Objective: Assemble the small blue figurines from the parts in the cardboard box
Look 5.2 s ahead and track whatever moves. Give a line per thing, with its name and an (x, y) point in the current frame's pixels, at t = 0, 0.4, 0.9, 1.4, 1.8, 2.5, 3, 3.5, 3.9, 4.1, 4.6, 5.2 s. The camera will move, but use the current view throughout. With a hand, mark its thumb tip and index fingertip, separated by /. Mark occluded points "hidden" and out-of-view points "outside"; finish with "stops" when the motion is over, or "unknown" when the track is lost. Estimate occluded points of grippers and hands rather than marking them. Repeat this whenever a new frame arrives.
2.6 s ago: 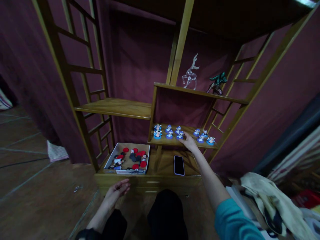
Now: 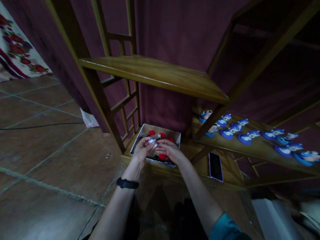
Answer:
small blue and white figurine: (153, 141) (145, 143) (145, 144) (153, 146) (156, 141) (156, 140) (156, 140) (158, 139) stops
left hand: (155, 143)/(152, 139) (145, 141)/(143, 140) (145, 141)/(144, 140) (152, 143)/(151, 142) (158, 142)/(155, 140) (160, 142)/(155, 138) (160, 142)/(155, 138) (161, 143)/(158, 137) (163, 145)/(161, 138) (164, 145)/(162, 139) (161, 143)/(157, 140) (161, 142)/(157, 139)
right hand: (161, 144)/(159, 142) (163, 161)/(166, 164) (162, 162)/(163, 163) (166, 150)/(164, 142) (163, 145)/(163, 142) (163, 143)/(159, 142) (163, 143)/(158, 141) (164, 142)/(160, 141) (168, 141)/(162, 139) (170, 141)/(162, 139) (170, 139)/(161, 137) (166, 141)/(164, 140)

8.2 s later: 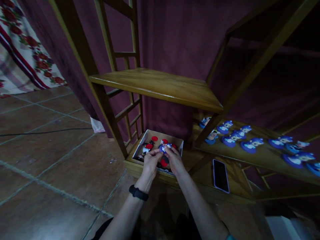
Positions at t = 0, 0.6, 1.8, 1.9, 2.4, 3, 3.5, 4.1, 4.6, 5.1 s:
right hand: (167, 147)/(165, 146) (166, 148)/(166, 147) (165, 150)/(166, 145) (166, 149)/(166, 145) (164, 151)/(164, 147) (164, 151)/(164, 149) (164, 154)/(165, 151) (166, 150)/(165, 145) (165, 152)/(164, 148) (164, 152)/(164, 149)

